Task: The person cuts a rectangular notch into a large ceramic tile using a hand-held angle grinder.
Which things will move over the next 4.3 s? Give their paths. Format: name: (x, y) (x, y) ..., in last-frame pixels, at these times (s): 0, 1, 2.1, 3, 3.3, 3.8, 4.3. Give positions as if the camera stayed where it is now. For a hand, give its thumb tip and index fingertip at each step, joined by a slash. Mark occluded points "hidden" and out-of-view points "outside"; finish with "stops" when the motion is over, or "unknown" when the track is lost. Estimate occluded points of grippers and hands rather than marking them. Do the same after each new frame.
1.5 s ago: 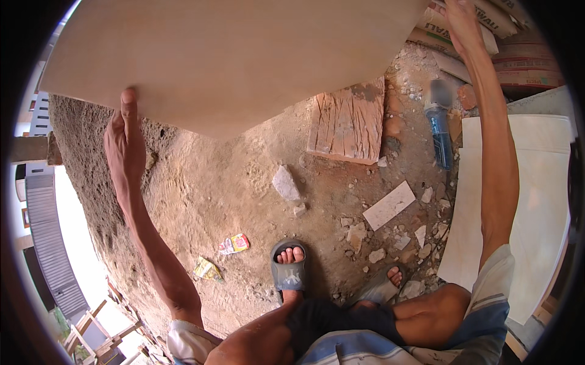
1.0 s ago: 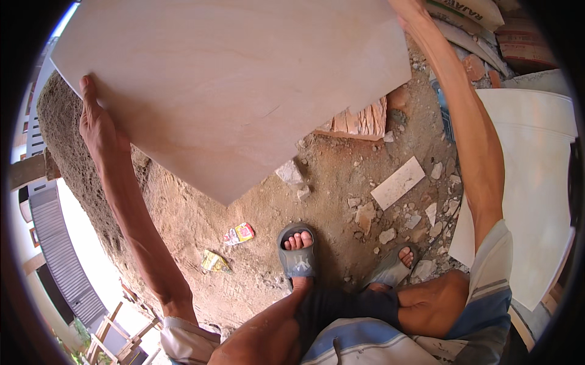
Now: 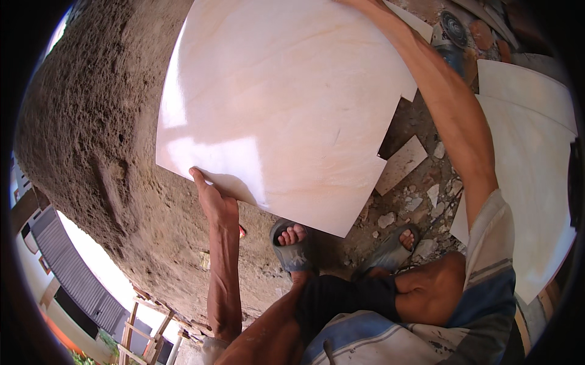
large cream notched ceramic tile: (283, 105) (284, 104) (296, 100) (289, 119) stops
blue Bosch angle grinder: (451, 50) (451, 50) (451, 50) (526, 146) (512, 178) (513, 185) (495, 171)
left hand: (190, 170)/(206, 163) (243, 213)/(278, 204) (290, 203)/(322, 203) (504, 151)/(492, 142) (491, 159)/(496, 182) (504, 173)/(490, 201) (491, 139)/(473, 186)
right hand: outside (231, 19)/(247, 2) (437, 88)/(453, 72) (538, 201)/(496, 165) (517, 245)/(467, 213) (510, 245)/(465, 231) (496, 228)/(454, 212)

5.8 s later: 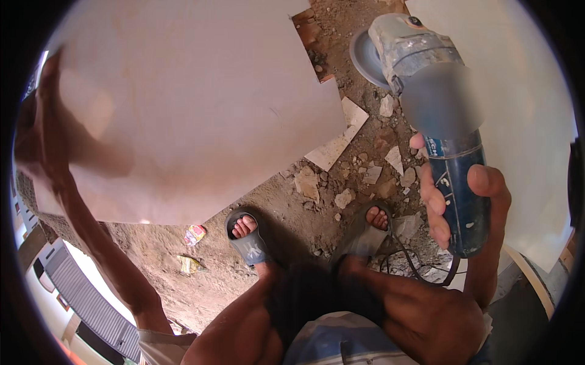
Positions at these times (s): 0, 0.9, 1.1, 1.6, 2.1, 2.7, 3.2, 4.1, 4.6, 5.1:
large cream notched ceramic tile: (187, 96) (187, 100) (184, 105) (187, 109) (185, 112) (189, 109) (184, 109) (178, 113) (168, 101) (160, 103)
blue Bosch angle grinder: (441, 132) (429, 146) (426, 149) (427, 150) (425, 150) (427, 150) (425, 154) (438, 149) (470, 152) (471, 138)
right hand: (480, 168)/(417, 144) (451, 200)/(406, 178) (452, 197)/(406, 176) (452, 188)/(405, 170) (442, 181)/(402, 167) (452, 182)/(401, 167) (437, 189)/(396, 171) (459, 180)/(431, 147) (481, 161)/(426, 167) (497, 124)/(420, 138)

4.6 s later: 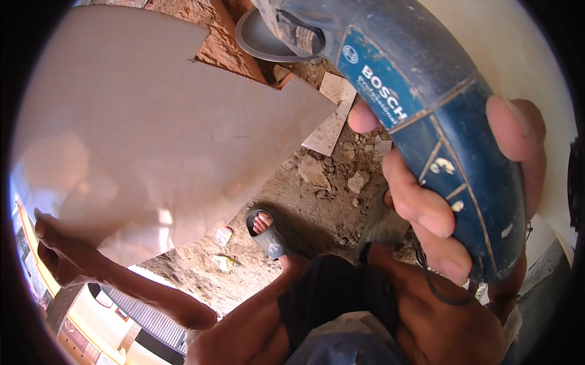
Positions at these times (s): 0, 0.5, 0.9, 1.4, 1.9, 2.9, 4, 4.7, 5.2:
large cream notched ceramic tile: (155, 128) (145, 134) (140, 137) (144, 137) (144, 135) (144, 141) (141, 140) (163, 118) (203, 101)
blue Bosch angle grinder: (420, 96) (414, 72) (398, 77) (401, 89) (409, 97) (412, 104) (407, 102) (491, 45) (477, 2)
left hand: (41, 209)/(54, 221) (39, 198)/(55, 211) (38, 206)/(54, 219) (38, 209)/(56, 223) (39, 215)/(57, 226) (38, 218)/(57, 231) (39, 219)/(57, 231) (52, 132)/(60, 149) (122, 72)/(126, 91)
right hand: (477, 111)/(372, 139) (486, 37)/(333, 100) (457, 30)/(307, 106) (460, 40)/(322, 119) (461, 42)/(316, 120) (464, 51)/(321, 128) (462, 46)/(318, 122) (535, 45)/(435, 44) unknown

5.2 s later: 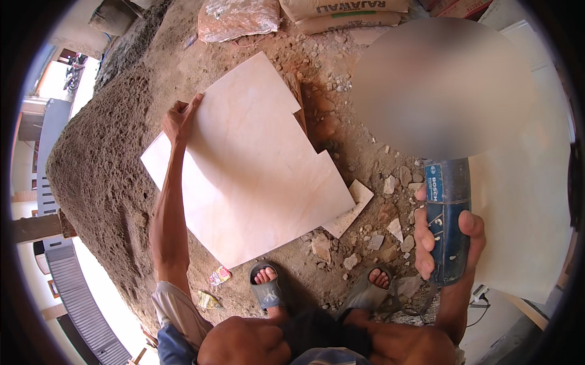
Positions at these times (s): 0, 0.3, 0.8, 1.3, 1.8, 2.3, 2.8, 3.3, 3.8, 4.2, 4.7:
large cream notched ceramic tile: (245, 160) (256, 168) (267, 170) (263, 173) (263, 173) (263, 173) (263, 173) (263, 173) (263, 173) (263, 173) (272, 199)
blue Bosch angle grinder: (446, 178) (431, 165) (427, 159) (407, 167) (374, 175) (389, 138) (388, 115) (389, 118) (387, 119) (386, 127) (392, 160)
left hand: (202, 96)/(191, 113) (210, 102)/(201, 114) (223, 111)/(215, 110) (332, 203)/(329, 174) (371, 213)/(369, 184) (249, 217)/(247, 205) (203, 232)/(200, 230) (201, 223)/(199, 223) (191, 174)/(182, 174) (199, 121)/(188, 118) (207, 113)/(204, 117)
right hand: (470, 206)/(421, 191) (449, 206)/(407, 181) (429, 215)/(403, 180) (383, 227)/(396, 188) (359, 225)/(378, 196) (382, 164)/(405, 151) (388, 140)/(406, 125) (386, 144)/(405, 128) (383, 145)/(403, 132) (382, 153)/(408, 134) (303, 271)/(302, 264)

